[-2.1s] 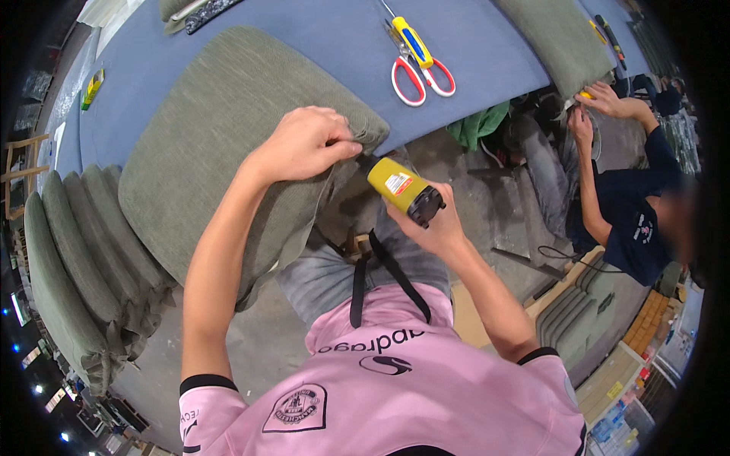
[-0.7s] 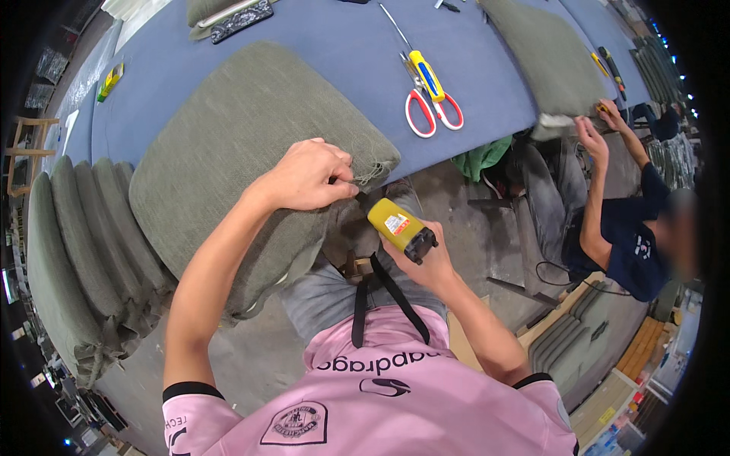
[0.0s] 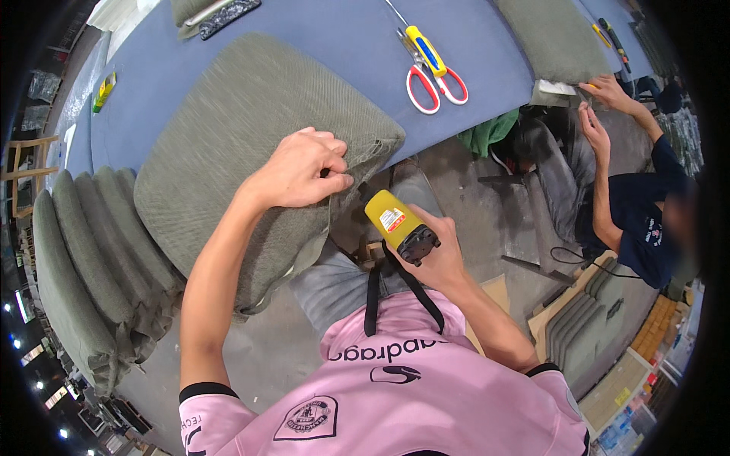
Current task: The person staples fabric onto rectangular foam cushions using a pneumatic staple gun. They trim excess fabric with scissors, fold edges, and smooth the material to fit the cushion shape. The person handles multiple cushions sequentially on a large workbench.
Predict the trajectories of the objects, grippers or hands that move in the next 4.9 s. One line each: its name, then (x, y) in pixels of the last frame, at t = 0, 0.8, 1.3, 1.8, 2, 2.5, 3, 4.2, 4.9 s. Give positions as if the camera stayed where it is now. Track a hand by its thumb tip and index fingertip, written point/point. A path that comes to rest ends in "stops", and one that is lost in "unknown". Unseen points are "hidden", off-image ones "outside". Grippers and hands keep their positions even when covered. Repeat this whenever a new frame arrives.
yellow and black pneumatic staple gun: (397, 223) (389, 231) (397, 216) (396, 216) (389, 220) (402, 213) (424, 223) (389, 207) (414, 229)
gray-green fabric-covered cushion: (255, 154) (263, 138) (254, 149) (252, 151) (250, 157) (251, 155) (241, 161) (249, 153) (259, 149)
left hand: (343, 184)/(320, 178) (349, 190)/(326, 186) (347, 179)/(321, 175) (352, 179)/(326, 176) (352, 170)/(331, 166) (357, 169)/(336, 168) (359, 133)/(341, 135) (339, 177)/(317, 180) (342, 187)/(315, 186)
right hand: (386, 253)/(397, 209) (385, 251)/(389, 219) (388, 250)/(401, 201) (389, 244)/(393, 209) (391, 240)/(395, 209) (393, 234)/(402, 206) (415, 240)/(426, 216) (392, 228)/(394, 196) (400, 246)/(401, 207)

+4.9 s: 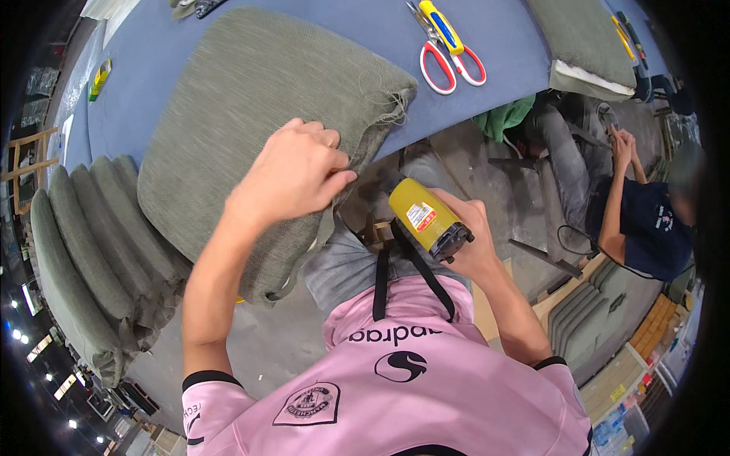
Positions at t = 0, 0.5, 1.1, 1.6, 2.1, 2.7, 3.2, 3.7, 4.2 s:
yellow and black pneumatic staple gun: (427, 218) (406, 204) (397, 215) (392, 213) (389, 211) (381, 216) (375, 239) (421, 240) (386, 231)
left hand: (351, 171)/(322, 170) (353, 162)/(324, 163) (345, 178)/(318, 173) (331, 186)/(304, 184) (331, 186)/(309, 184) (329, 187)/(306, 187) (330, 202)/(305, 197) (345, 158)/(326, 161) (330, 197)/(301, 198)
right hand: (411, 235)/(414, 194) (400, 225)/(404, 195) (395, 234)/(394, 197) (388, 244)/(391, 199) (381, 226)/(389, 209) (381, 241)/(383, 211) (376, 259)/(380, 230) (425, 257)/(424, 224) (389, 251)/(387, 213)

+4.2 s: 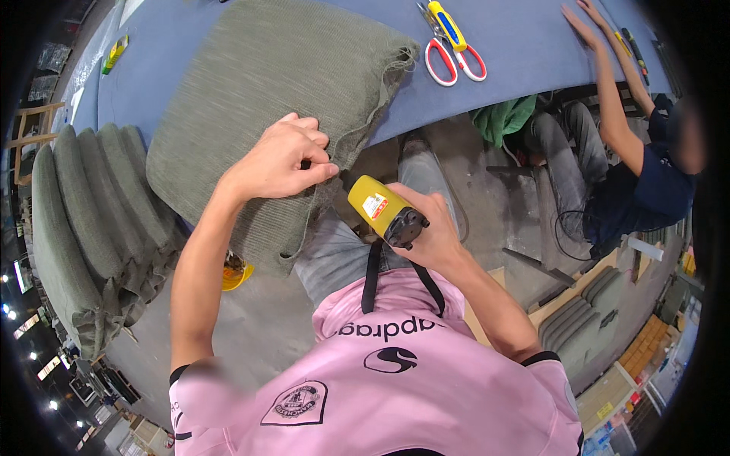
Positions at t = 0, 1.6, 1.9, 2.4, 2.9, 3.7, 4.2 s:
yellow and black pneumatic staple gun: (383, 210) (387, 231) (498, 92) (506, 29) stops
long screwdriver with yellow and blue handle: (437, 11) (437, 11) (437, 11) (451, 8) (426, 236) (425, 224) (414, 223)
left hand: (331, 173)/(303, 173) (327, 200)/(302, 194) (323, 181)/(306, 183) (317, 178)/(303, 178) (317, 177)/(304, 179) (579, 386)/(608, 381) (321, 196)/(321, 128)
right hand: (385, 232)/(386, 192) (389, 252)/(391, 217) (488, 112)/(504, 90) (462, 33)/(472, 30) (463, 249)/(465, 223) (455, 230)/(450, 229) (438, 244)/(436, 236)

